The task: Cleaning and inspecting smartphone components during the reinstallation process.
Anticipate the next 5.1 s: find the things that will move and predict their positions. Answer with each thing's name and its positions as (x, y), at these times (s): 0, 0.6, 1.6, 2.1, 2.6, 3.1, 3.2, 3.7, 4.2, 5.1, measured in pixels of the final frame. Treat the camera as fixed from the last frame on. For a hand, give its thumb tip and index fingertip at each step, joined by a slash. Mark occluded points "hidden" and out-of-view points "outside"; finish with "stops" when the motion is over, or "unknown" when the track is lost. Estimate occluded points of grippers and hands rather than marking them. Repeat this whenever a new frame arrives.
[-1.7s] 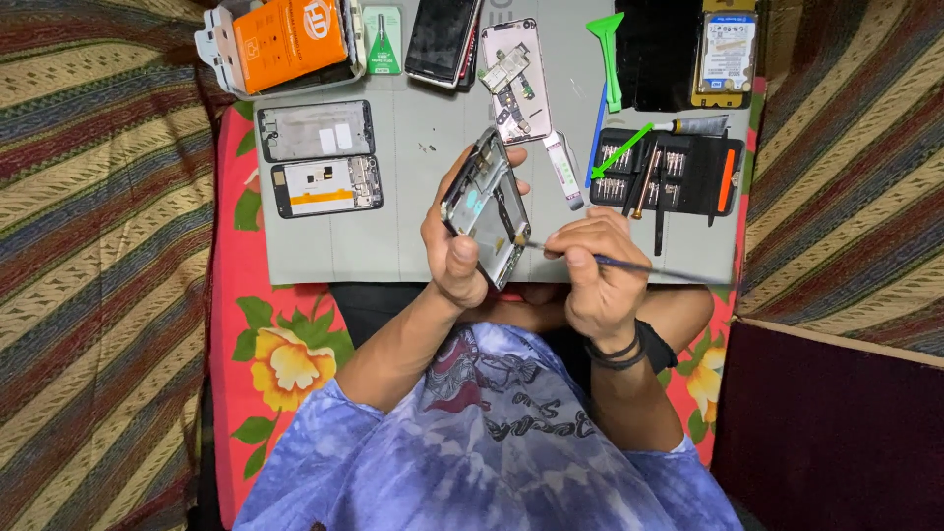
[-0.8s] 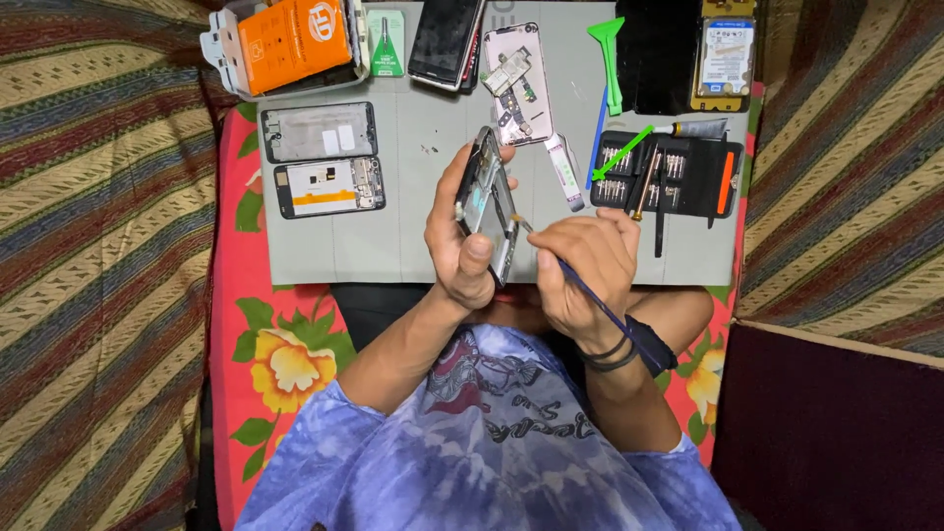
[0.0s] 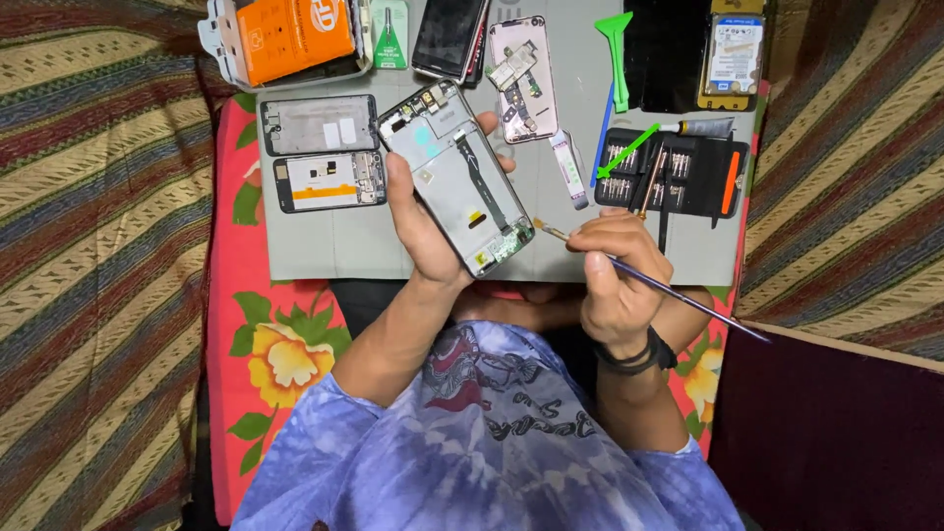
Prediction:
open smartphone frame with black flex cable: (456, 178) (459, 173) (461, 173) (456, 173) (453, 175) (454, 176) (455, 175) (454, 173) (451, 175) (471, 195)
thin purple-handled brush: (649, 280) (643, 285) (637, 287) (633, 290) (625, 295) (620, 294) (616, 285) (608, 286) (625, 285) (607, 274)
left hand: (384, 160)/(453, 114) (391, 167)/(448, 110) (396, 173)/(450, 113) (389, 180)/(443, 113) (388, 185)/(439, 117) (396, 188)/(447, 116) (405, 190)/(448, 111) (406, 191)/(447, 111) (411, 199)/(445, 113) (456, 246)/(465, 145)
right hand: (593, 247)/(571, 241) (576, 245)/(560, 245) (582, 244)/(563, 239) (565, 256)/(546, 253) (559, 260)/(542, 255) (557, 261)/(537, 256) (554, 254)/(545, 249) (541, 268)/(528, 262) (560, 258)/(548, 257) (532, 248)/(530, 258)

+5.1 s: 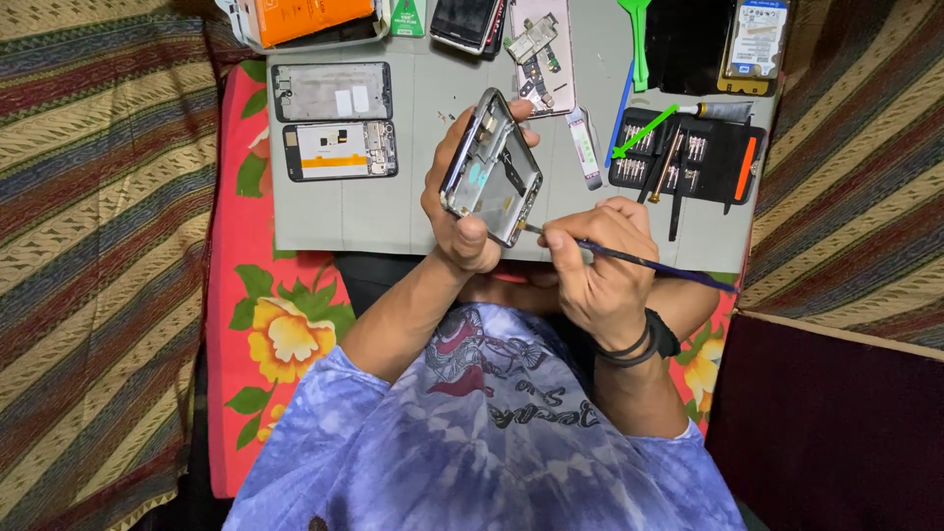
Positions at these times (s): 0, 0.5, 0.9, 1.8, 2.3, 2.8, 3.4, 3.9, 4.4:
open smartphone frame with black flex cable: (493, 168) (495, 174) (491, 177) (482, 194) (479, 203) (477, 222) (471, 221) (442, 151) (489, 145)
thin purple-handled brush: (627, 258) (630, 259) (631, 266) (653, 239) (669, 259) (649, 266) (641, 263) (677, 258) (623, 243)
left hand: (474, 221)/(488, 115) (475, 237)/(480, 114) (469, 239)/(472, 120) (446, 264)/(468, 136) (430, 266)/(454, 143) (402, 270)/(438, 149) (398, 255)/(448, 135) (367, 175)/(399, 86) (411, 138)/(473, 72)
right hand: (550, 229)/(547, 239) (552, 229)/(545, 242) (553, 228)/(544, 237) (578, 226)/(561, 251) (592, 231)/(572, 245) (570, 233)/(554, 241) (566, 231)/(550, 243) (654, 229)/(643, 204) (567, 229)/(597, 197)

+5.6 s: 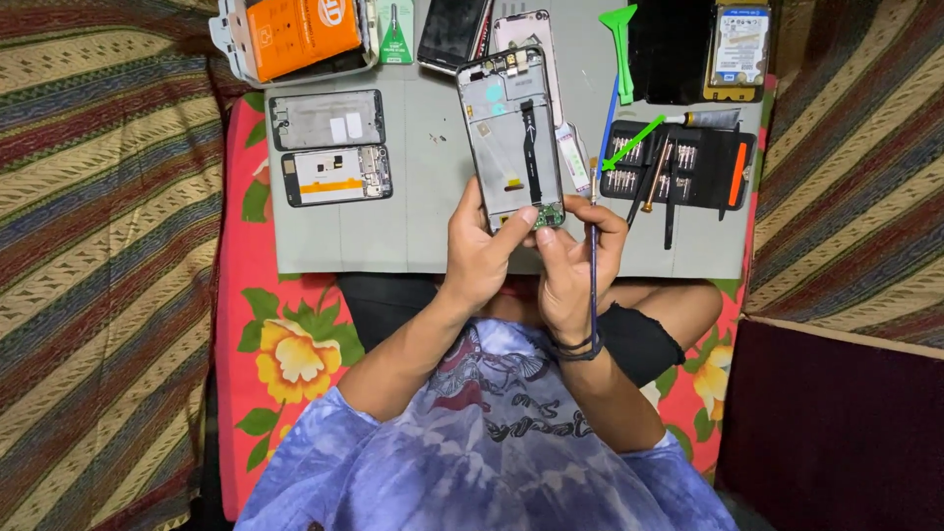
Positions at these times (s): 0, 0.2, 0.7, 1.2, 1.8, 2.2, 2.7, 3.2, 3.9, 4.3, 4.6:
open smartphone frame with black flex cable: (510, 140) (511, 139) (512, 144) (521, 150) (516, 150) (510, 150) (521, 136) (524, 139) (542, 147) stops
thin purple-handled brush: (594, 254) (593, 256) (592, 263) (600, 272) (597, 274) (594, 272) (613, 259) (620, 252) (618, 247) (613, 244) (611, 244)
left hand: (536, 209)/(520, 191) (534, 209)/(518, 186) (539, 215)/(522, 190) (553, 227)/(535, 194) (550, 225)/(522, 185) (548, 221)/(519, 187) (541, 224)/(520, 182) (531, 228)/(512, 170) (538, 235)/(526, 184) (543, 236)/(529, 184) (545, 237)/(530, 187)
right hand: (546, 227)/(584, 213) (544, 231)/(584, 215) (542, 240)/(583, 232) (549, 243)/(586, 243) (548, 242)/(582, 247) (546, 242)/(580, 246) (563, 232)/(604, 221) (567, 224)/(607, 207) (562, 223)/(599, 206) (560, 224)/(590, 206) (556, 226)/(586, 206)

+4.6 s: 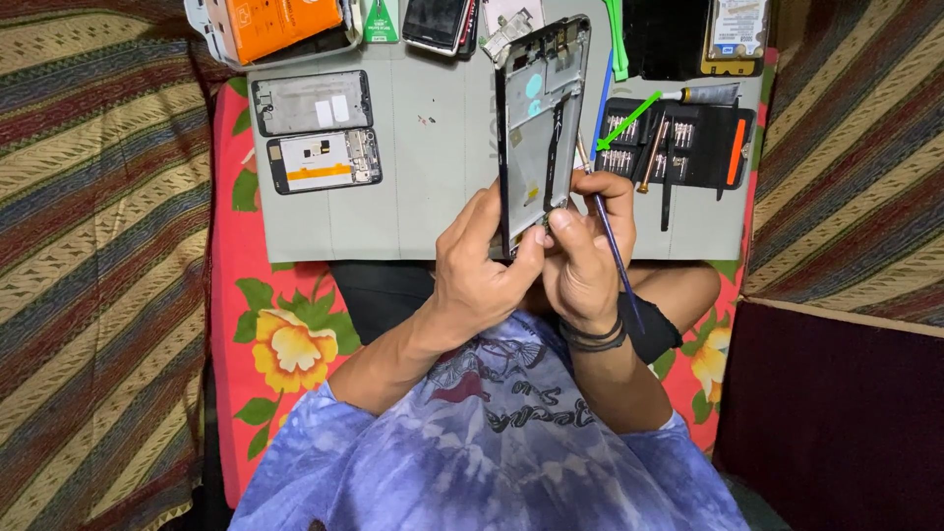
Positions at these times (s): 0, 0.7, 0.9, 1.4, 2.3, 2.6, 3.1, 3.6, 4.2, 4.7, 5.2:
open smartphone frame with black flex cable: (540, 130) (554, 124) (552, 124) (552, 130) (557, 119) (537, 119) (536, 125) (545, 142) (546, 148) (541, 130) (537, 130)
thin purple-handled brush: (608, 230) (611, 221) (605, 215) (602, 214) (633, 235) (621, 236) (619, 237) (620, 246) (620, 249) (633, 247) (714, 264)
left hand: (539, 224)/(523, 171) (555, 245)/(526, 163) (571, 263)/(537, 167) (566, 261)/(542, 177) (540, 238)/(514, 164) (539, 221)/(517, 166) (540, 217)/(518, 170) (540, 220)/(516, 185) (537, 223)/(514, 193) (550, 228)/(523, 185) (518, 204)/(501, 175)
right hand: (551, 212)/(582, 190) (570, 206)/(584, 186) (569, 209)/(576, 185) (569, 209)/(573, 183) (571, 215)/(620, 197) (563, 214)/(609, 199) (557, 214)/(600, 199) (561, 218)/(601, 209) (561, 220)/(601, 208) (574, 219)/(612, 210) (693, 235)/(661, 207)

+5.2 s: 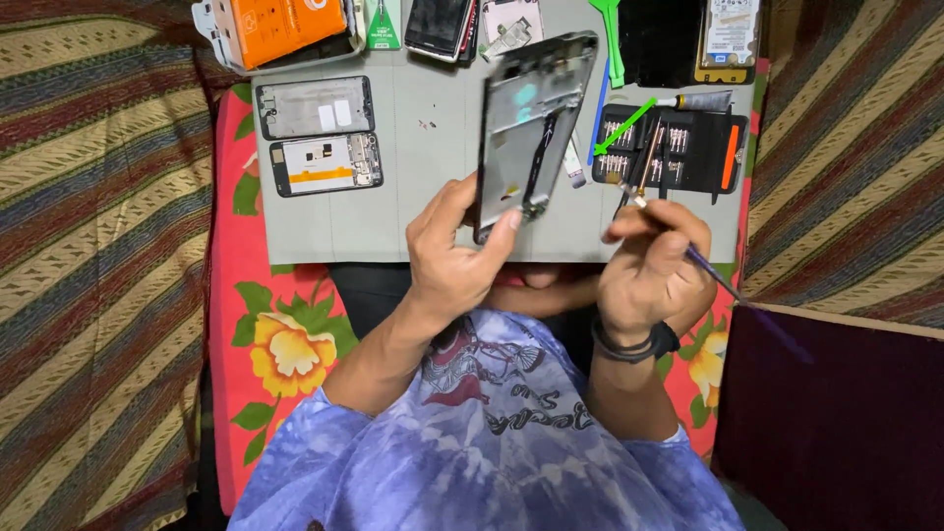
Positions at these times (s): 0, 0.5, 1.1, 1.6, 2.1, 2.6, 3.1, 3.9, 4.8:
open smartphone frame with black flex cable: (533, 136) (551, 148) (515, 139) (512, 156) (496, 156) (482, 204) (488, 197) stops
thin purple-handled brush: (706, 267) (645, 258) (618, 241) (607, 185) (608, 225) (529, 235) (521, 228) (526, 223) (553, 196)
left hand: (514, 208)/(498, 179) (507, 197)/(511, 174) (505, 198)/(501, 172) (499, 215)/(495, 188) (491, 210)/(486, 185) (478, 244)/(474, 228) (469, 237)/(468, 223) (457, 232)/(449, 212) (459, 189)/(458, 178)
right hand: (685, 238)/(654, 211) (585, 208)/(561, 205) (592, 209)/(581, 201) (576, 155)/(561, 158) (593, 216)/(586, 208) (515, 217)/(519, 196) (509, 210)/(510, 193) (513, 206)/(516, 187) (544, 176)/(536, 157)

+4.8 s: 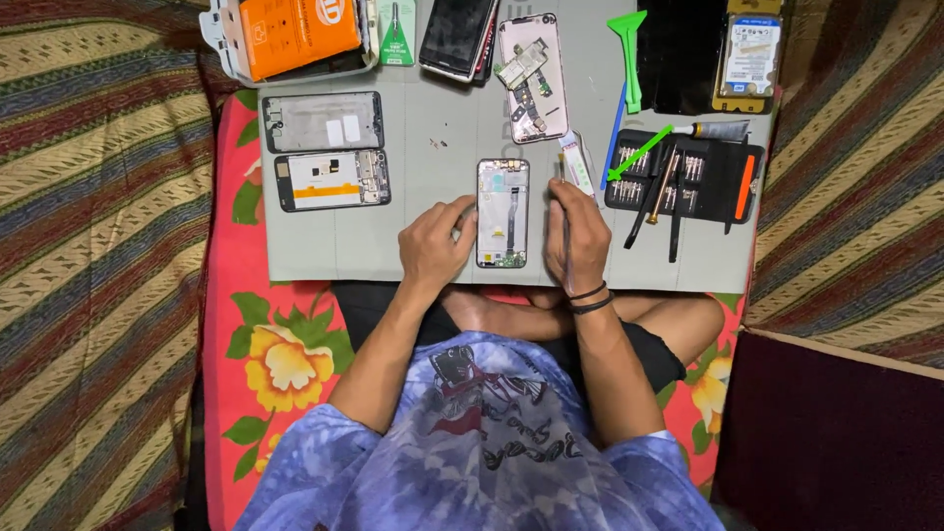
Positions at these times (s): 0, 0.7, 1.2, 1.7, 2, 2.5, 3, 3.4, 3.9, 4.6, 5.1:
open smartphone frame with black flex cable: (501, 212) (501, 212) (492, 218) (516, 205) (523, 204) (650, 187) stops
thin purple-handled brush: (565, 221) (540, 234) (538, 230) (566, 235) (574, 239) (680, 237) (672, 243) stops
left hand: (471, 211)/(471, 200) (480, 217)/(480, 207) (475, 215)/(473, 197) (480, 217)/(473, 193) (497, 220)/(492, 196) (568, 315)/(582, 261) (537, 236)/(513, 177) (542, 242)/(530, 183) (580, 226)/(566, 175) (573, 264)/(572, 203) (568, 282)/(568, 215)
right hand: (556, 201)/(549, 182) (520, 216)/(528, 214) (523, 212)/(527, 213) (548, 211)/(561, 208) (550, 211)/(566, 210) (666, 199)/(682, 206) (661, 204)/(675, 208) stops

